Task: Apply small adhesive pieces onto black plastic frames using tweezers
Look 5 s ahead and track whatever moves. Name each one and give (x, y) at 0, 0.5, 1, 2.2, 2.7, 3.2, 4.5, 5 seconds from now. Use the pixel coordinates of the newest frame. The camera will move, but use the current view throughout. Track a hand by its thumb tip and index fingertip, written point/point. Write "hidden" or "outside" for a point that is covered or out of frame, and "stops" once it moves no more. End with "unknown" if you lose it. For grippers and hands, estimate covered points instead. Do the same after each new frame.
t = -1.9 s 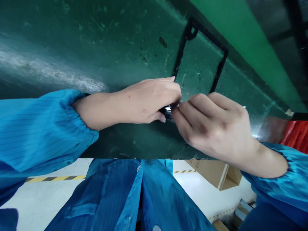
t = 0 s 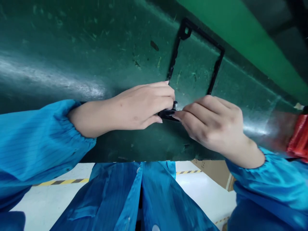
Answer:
black rectangular plastic frame: (193, 73) (199, 74) (199, 74) (168, 57) (199, 74) hidden (175, 136) (157, 120)
metal tweezers: (173, 114) (168, 116) (172, 115) (173, 116) (177, 132) (201, 109) (189, 97) (197, 100)
left hand: (163, 117)/(168, 114) (165, 119)/(170, 114) (164, 119)/(173, 113) (147, 75)/(153, 52) unknown
right hand: (179, 116)/(182, 117) (174, 119)/(173, 116) (177, 120)/(178, 117) (175, 115)/(170, 115) (188, 125)/(171, 117) (194, 112)/(198, 99) (197, 104)/(187, 100) (202, 106)/(196, 100)

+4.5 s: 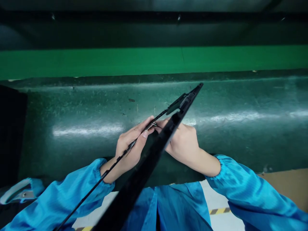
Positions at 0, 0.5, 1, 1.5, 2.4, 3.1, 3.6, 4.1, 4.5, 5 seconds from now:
black rectangular plastic frame: (144, 157) (129, 149) (126, 149) (96, 109) (96, 105) (100, 109) (102, 108) (101, 100) (126, 98) (139, 100)
metal tweezers: (156, 124) (160, 125) (157, 125) (170, 131) (167, 129) (160, 128) (152, 126) (154, 129) (150, 138) (151, 140)
left hand: (148, 134)/(156, 124) (148, 134)/(152, 122) (147, 133)/(151, 120) (143, 132)/(148, 124) (143, 132)/(149, 119) (142, 128)/(149, 121) (140, 127)/(146, 118) (143, 128)/(146, 121) (144, 132)/(139, 128) (144, 131)/(141, 133)
right hand: (160, 127)/(158, 125) (165, 127)/(160, 125) (163, 128)/(157, 124) (161, 130)/(159, 132) (163, 130)/(160, 128) (158, 129)/(156, 126) (158, 128)/(154, 126) (159, 133)/(155, 128) (157, 142)/(154, 137) (155, 141)/(156, 137)

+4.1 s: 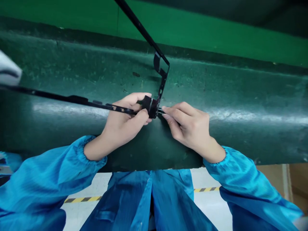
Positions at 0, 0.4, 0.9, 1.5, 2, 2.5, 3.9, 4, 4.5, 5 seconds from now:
black rectangular plastic frame: (101, 58) (137, 63) (152, 70) (158, 72) (163, 72) (163, 74) (165, 85) (165, 86) (163, 86) (168, 87)
metal tweezers: (162, 112) (156, 122) (156, 124) (156, 124) (156, 124) (157, 124) (155, 114) (155, 113) (156, 116) (153, 121)
left hand: (151, 109)/(156, 101) (151, 113)/(146, 109) (150, 113)/(146, 114) (152, 111)/(152, 102) (151, 111)/(155, 98) (151, 112)/(155, 99) (152, 106)/(152, 82) (151, 102)/(151, 96) (145, 113)/(138, 120) (148, 119)/(151, 119)
right hand: (168, 117)/(164, 111) (163, 127)/(161, 121) (161, 126)/(162, 121) (160, 127)/(162, 123) (159, 126)/(161, 124) (159, 126)/(162, 124) (158, 118)/(161, 116) (158, 117)/(160, 114) (158, 119)/(159, 116) (159, 124)/(156, 120)

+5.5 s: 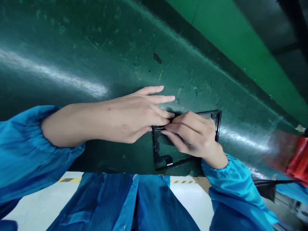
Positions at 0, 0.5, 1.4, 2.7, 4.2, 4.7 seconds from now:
black rectangular plastic frame: (186, 141) (185, 138) (184, 136) (184, 136) (179, 132) (178, 132)
metal tweezers: (161, 128) (161, 117) (160, 117) (160, 117) (163, 110) (163, 109)
left hand: (153, 124)/(167, 131) (157, 130)/(163, 113) (157, 124)/(158, 117) (157, 125)/(161, 113) (159, 115)/(153, 114) (160, 114)/(153, 112)
right hand: (165, 132)/(168, 128) (164, 123)/(167, 118) (163, 119)/(166, 121) (164, 120)/(167, 116) (167, 114)/(169, 113) (166, 114)/(169, 110)

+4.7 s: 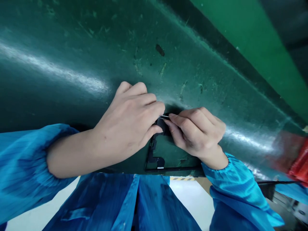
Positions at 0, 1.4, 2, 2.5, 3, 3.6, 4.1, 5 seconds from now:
right hand: (169, 122)/(172, 119) (169, 125)/(170, 125) (169, 124)/(170, 124) (169, 124)/(170, 122) (167, 124)/(170, 125) (167, 124)/(169, 124) (169, 123)/(170, 124) (168, 123)/(171, 123)

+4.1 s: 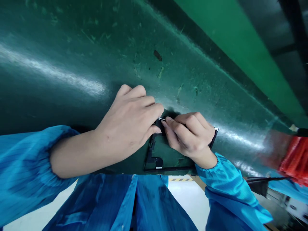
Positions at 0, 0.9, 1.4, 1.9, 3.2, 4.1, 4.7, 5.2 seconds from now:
metal tweezers: (163, 120) (163, 120) (162, 122) (163, 120) (169, 126) (172, 120) (164, 126) (168, 124)
left hand: (163, 124)/(153, 123) (162, 124)/(153, 123) (163, 123)/(153, 123) (161, 125)/(153, 123) (169, 128)/(162, 129) (162, 129)/(161, 118) (162, 126)/(155, 122) (162, 130)/(156, 121)
right hand: (167, 124)/(168, 124) (166, 123)/(169, 123) (165, 124)/(168, 125) (166, 123)/(169, 124) (169, 129)/(174, 127) (175, 126)/(178, 126) (167, 128)/(170, 127) (171, 127)/(175, 128)

